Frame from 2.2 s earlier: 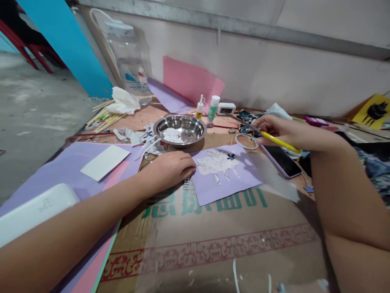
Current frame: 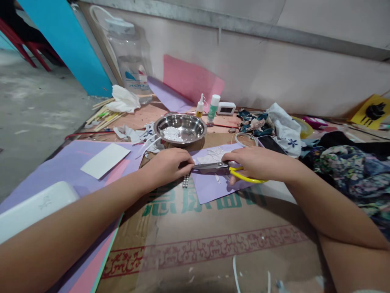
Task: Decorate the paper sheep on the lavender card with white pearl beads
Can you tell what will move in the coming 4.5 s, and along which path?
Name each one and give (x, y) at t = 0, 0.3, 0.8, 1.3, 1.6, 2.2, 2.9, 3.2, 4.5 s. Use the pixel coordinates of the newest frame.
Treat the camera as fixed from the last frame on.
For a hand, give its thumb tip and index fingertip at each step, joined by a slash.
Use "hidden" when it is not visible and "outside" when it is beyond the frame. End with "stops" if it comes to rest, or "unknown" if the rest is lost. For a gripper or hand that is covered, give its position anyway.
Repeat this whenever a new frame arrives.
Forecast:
scissors with yellow and red handles: (230, 167) (229, 167) (243, 160) (251, 136) (252, 137) (255, 140) stops
left hand: (191, 165)/(191, 167) (191, 165)/(191, 168) (190, 162)/(191, 163) (193, 161)/(192, 162) (194, 161)/(193, 161) (200, 165)/(197, 165) (203, 167)/(199, 164) (199, 170)/(199, 169) (198, 170)/(198, 170)
right hand: (231, 175)/(229, 169) (233, 172)/(230, 170) (243, 167)/(236, 161) (256, 139)/(250, 133) (234, 131)/(229, 134) (202, 166)/(202, 166) (205, 165)/(203, 168) (209, 160)/(207, 164) (208, 170)/(208, 174)

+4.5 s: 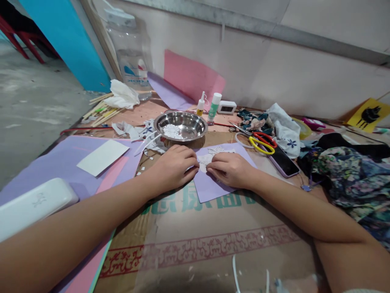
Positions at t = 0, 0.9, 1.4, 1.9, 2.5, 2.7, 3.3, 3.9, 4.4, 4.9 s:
left hand: (198, 168)/(198, 169) (200, 170)/(201, 170) (200, 170)/(201, 169) (199, 169)/(200, 169) (200, 169)/(201, 169) (200, 169)/(201, 169) (200, 169)/(200, 169) (202, 169)/(206, 165) (193, 158)/(198, 153) (181, 170)/(192, 159)
right hand: (208, 169)/(208, 172) (211, 161)/(206, 164) (210, 162)/(210, 167) (204, 163)/(205, 165) (204, 163)/(204, 165) (204, 163)/(204, 165) (213, 164)/(209, 168) (211, 164)/(210, 169) (218, 159)/(210, 163) (218, 157)/(208, 159)

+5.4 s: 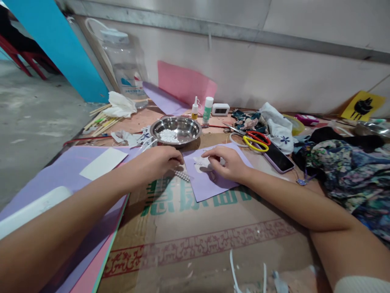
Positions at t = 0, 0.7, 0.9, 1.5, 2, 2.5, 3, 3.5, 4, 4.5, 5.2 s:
scissors with yellow and red handles: (249, 139) (249, 139) (249, 139) (249, 139) (249, 139) (249, 139) (249, 139) (249, 139) (249, 139) (246, 138) (256, 132)
clear strip of white pearl beads: (182, 175) (196, 164) (202, 168) (201, 170) (199, 173) (196, 176) (190, 184) (185, 181) (184, 179) stops
left hand: (177, 162)/(182, 167) (193, 161)/(194, 153) (196, 164)/(194, 158) (197, 167)/(202, 159) (196, 167)/(203, 162) (196, 167)/(198, 164) (190, 169)/(190, 170) (187, 165)/(185, 168) (185, 162)/(186, 163) stops
right hand: (210, 159)/(201, 160) (201, 167)/(199, 170) (202, 166)/(200, 164) (202, 166)/(195, 169) (201, 168)/(196, 170) (199, 171)/(193, 171) (198, 169)/(198, 175) (197, 190)/(192, 188) (197, 189)/(191, 187) (249, 137)/(243, 132) (249, 135)/(246, 126)

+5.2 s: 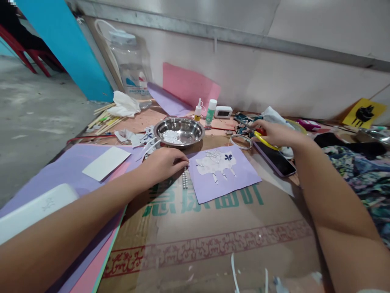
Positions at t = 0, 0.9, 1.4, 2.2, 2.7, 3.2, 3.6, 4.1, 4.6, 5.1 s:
scissors with yellow and red handles: (258, 135) (227, 165) (223, 167) (245, 145) (247, 146) stops
clear strip of white pearl beads: (185, 178) (185, 179) (184, 180) (175, 186) (175, 189) hidden hidden hidden hidden hidden
left hand: (186, 163)/(187, 165) (187, 164)/(187, 165) (187, 164)/(187, 166) (191, 163)/(191, 164) (196, 163)/(194, 163) (201, 169)/(198, 166) (202, 170)/(199, 165) (197, 170)/(196, 166) stops
right hand: (252, 138)/(249, 129) (226, 172)/(221, 164) (224, 170)/(221, 167) (245, 147)/(243, 143) (219, 148)/(217, 151) (201, 169)/(200, 170) (202, 169)/(200, 172) (207, 163)/(207, 166) (206, 166)/(207, 170) (208, 165)/(206, 169)

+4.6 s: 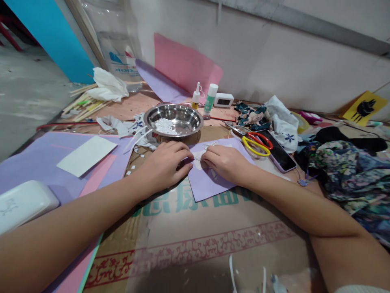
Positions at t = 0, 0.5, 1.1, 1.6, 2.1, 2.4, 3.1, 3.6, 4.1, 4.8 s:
left hand: (193, 165)/(192, 161) (193, 165)/(192, 161) (192, 165)/(195, 161) (193, 164)/(195, 161) (192, 165)/(195, 160) (192, 165)/(195, 160) (192, 164)/(194, 161) (191, 164)/(195, 161) (191, 164)/(196, 160) (171, 165)/(186, 165)
right hand: (204, 160)/(205, 164) (205, 158)/(203, 164) (212, 157)/(204, 162) (209, 161)/(201, 162) (218, 168)/(212, 178) (218, 169)/(217, 180) (226, 178)/(227, 190) (230, 152)/(227, 157) (225, 145)/(218, 148) (213, 160)/(202, 167)

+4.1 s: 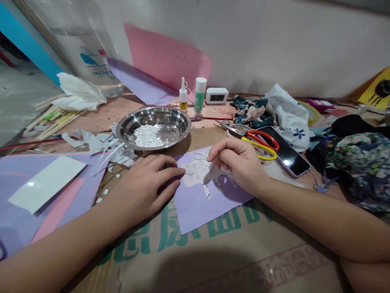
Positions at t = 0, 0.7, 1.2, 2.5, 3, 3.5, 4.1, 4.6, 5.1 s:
clear strip of white pearl beads: hidden (159, 206) (162, 196) (187, 195) (186, 199) (173, 206) (170, 204) stops
left hand: (178, 182)/(185, 175) (153, 185)/(174, 181) (149, 175)/(159, 180) (179, 185)/(180, 176) (180, 188)/(183, 179) (175, 180)/(175, 179) (174, 181)/(176, 183) stops
right hand: (217, 156)/(209, 161) (204, 177)/(191, 186) (195, 181)/(184, 182) (186, 184)/(186, 182) (185, 186)/(183, 186) (188, 185)/(192, 192) (183, 238)/(179, 227) (189, 246)/(183, 227) (244, 158)/(232, 151)

